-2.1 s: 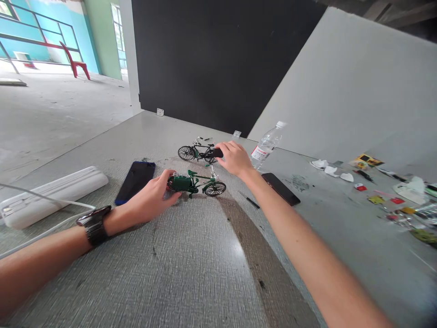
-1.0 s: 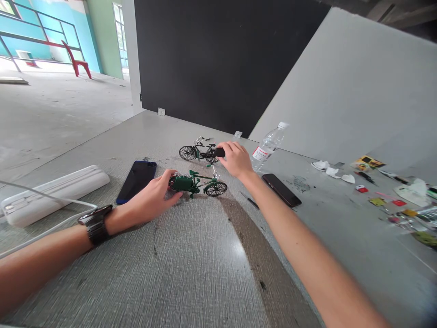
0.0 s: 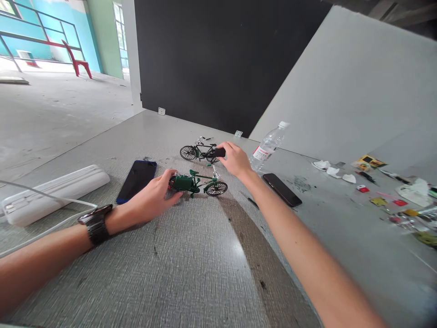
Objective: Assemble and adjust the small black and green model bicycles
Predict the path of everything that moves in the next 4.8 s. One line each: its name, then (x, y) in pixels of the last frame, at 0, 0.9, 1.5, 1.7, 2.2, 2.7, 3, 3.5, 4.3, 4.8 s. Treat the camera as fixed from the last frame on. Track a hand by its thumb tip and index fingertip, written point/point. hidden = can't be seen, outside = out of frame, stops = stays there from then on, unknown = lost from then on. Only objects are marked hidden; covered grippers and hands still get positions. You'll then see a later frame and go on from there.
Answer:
left hand: (181, 192)/(179, 176) (181, 192)/(180, 177) (181, 192)/(179, 177) (181, 192)/(179, 177) (181, 192)/(179, 178) (181, 192)/(179, 179) (181, 192)/(180, 178) (193, 179)/(185, 147) (211, 152)/(218, 150) (211, 152)/(219, 149)

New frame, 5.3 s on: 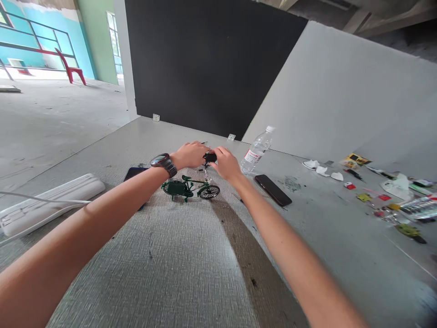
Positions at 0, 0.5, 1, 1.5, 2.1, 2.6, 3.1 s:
green model bicycle: (191, 188) (191, 188) (191, 188) (193, 183) (196, 172) stops
left hand: (202, 158)/(211, 152) (203, 148)/(211, 143) (180, 188)/(177, 173) (184, 189)/(180, 181) (187, 176)/(183, 168) (178, 175)/(173, 157) (154, 184)/(153, 173)
right hand: (211, 162)/(210, 153) (216, 161)/(212, 156) (218, 193)/(213, 181) (230, 190)/(227, 182) (218, 195)/(215, 191) (230, 191)/(222, 191) (232, 197)/(229, 196)

